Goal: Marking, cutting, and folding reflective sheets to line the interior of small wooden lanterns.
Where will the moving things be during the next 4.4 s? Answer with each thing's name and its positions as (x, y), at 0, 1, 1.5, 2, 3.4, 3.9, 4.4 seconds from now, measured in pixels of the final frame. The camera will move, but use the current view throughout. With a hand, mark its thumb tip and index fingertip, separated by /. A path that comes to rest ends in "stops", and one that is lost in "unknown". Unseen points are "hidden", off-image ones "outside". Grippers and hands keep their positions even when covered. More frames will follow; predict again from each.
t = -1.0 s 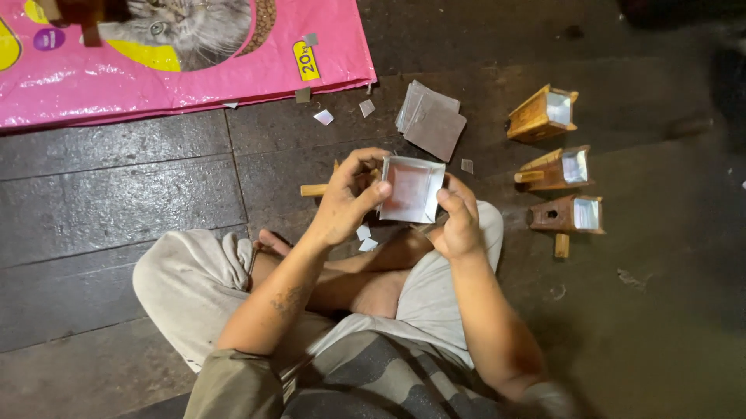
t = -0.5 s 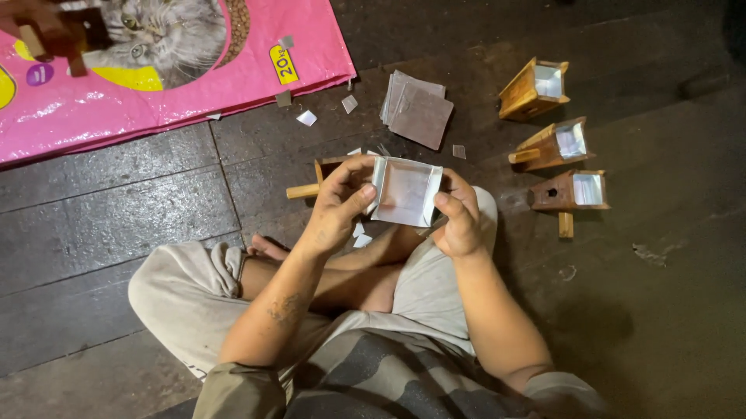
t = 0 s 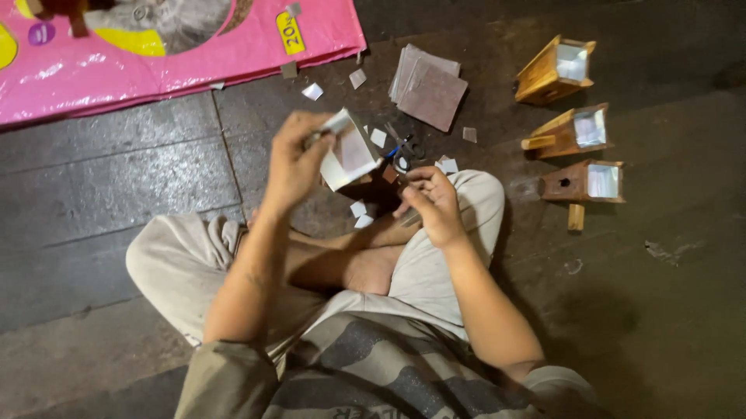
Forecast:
folded reflective liner: (347, 150) hidden hidden hidden outside stops
wooden lantern with handle: (359, 186) (359, 186) (359, 186) (373, 107) (425, 10) stops
unlined wooden lantern: hidden hidden hidden hidden outside (307, 85) (345, 178)
left hand: (334, 140)/(339, 125) (367, 148)/(366, 144) (389, 185)/(378, 135) (382, 137)/(393, 69) outside (282, 104)/(298, 103) (321, 186)/(326, 165)
right hand: (406, 191)/(410, 177) (403, 195)/(404, 190) (400, 197)/(401, 191) (400, 200)/(400, 191) (400, 188)/(401, 184) (448, 134)/(458, 130) (435, 128)/(444, 134)

